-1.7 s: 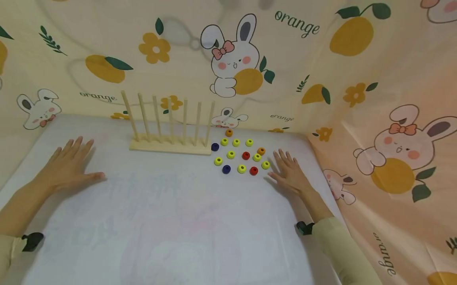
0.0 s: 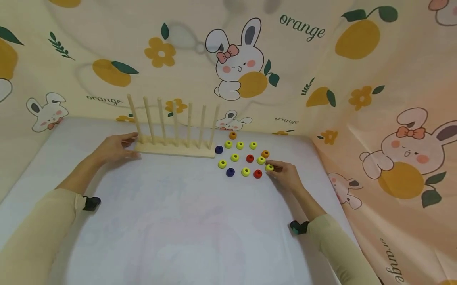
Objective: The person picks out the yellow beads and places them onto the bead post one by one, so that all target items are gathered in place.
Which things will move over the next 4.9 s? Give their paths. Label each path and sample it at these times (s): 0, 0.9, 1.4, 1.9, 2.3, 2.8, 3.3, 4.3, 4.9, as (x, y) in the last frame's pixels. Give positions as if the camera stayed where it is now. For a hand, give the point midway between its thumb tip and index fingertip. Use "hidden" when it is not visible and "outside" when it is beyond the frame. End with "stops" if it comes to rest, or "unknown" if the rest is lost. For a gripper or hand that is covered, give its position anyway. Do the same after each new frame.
yellow bead: (269, 167) (269, 159) (262, 151) (254, 133) (245, 126) (229, 112) (208, 104) (168, 93) (148, 90)
right hand: (270, 167) (271, 158) (263, 151) (257, 134) (248, 127) (233, 114) (212, 105) (173, 95) (153, 93)

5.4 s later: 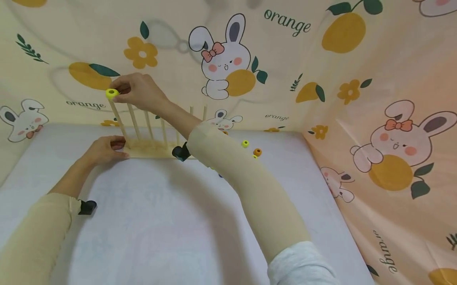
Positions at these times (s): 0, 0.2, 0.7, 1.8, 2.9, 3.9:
yellow bead: (111, 93) (109, 95) (113, 107) (130, 146) stops
right hand: (116, 96) (113, 97) (114, 98) (155, 93) (212, 103) (244, 129)

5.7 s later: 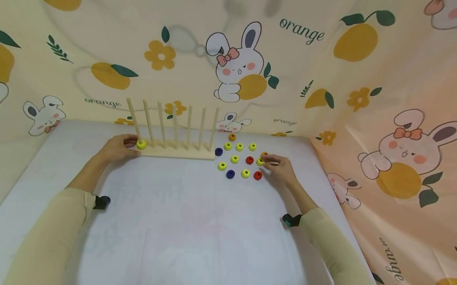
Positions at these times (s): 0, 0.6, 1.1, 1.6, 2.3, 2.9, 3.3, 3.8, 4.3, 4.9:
yellow bead: (261, 162) (259, 159) (259, 159) (258, 161) (258, 142) (248, 107) (234, 88) (212, 83) (185, 80) (154, 84)
right hand: (266, 161) (265, 160) (263, 159) (262, 161) (262, 142) (252, 108) (237, 89) (216, 85) (189, 82) (158, 85)

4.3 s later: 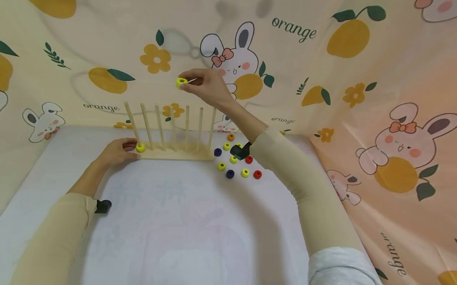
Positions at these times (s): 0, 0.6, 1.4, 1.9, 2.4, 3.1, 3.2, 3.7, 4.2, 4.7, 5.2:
yellow bead: (181, 82) (151, 87) (125, 99) (125, 105) (140, 144) stops
right hand: (184, 83) (154, 88) (129, 99) (130, 102) (146, 92) (195, 101) (199, 102) (223, 109) (240, 124) (248, 137) (256, 143)

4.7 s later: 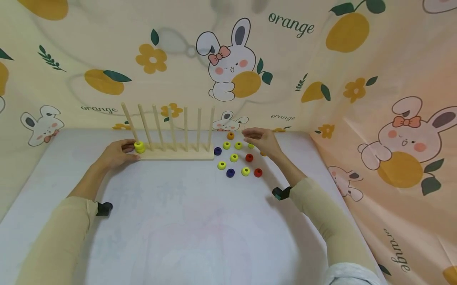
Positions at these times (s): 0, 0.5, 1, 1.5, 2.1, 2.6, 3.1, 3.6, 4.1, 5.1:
yellow bead: (251, 146) (251, 146) (250, 142) (249, 143) (249, 140) (248, 132) (242, 122) (229, 110) (213, 98) (157, 91)
right hand: (248, 136) (255, 141) (257, 142) (253, 143) (254, 140) (251, 133) (245, 123) (233, 112) (217, 99) (161, 92)

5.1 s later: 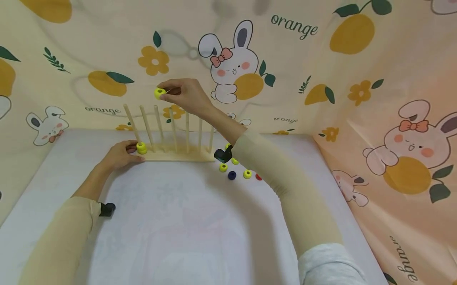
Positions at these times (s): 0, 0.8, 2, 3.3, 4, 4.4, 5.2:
yellow bead: (159, 93) (123, 101) (140, 142) stops
right hand: (163, 93) (129, 102) (140, 96) (220, 113) (243, 131) (248, 140) (245, 146)

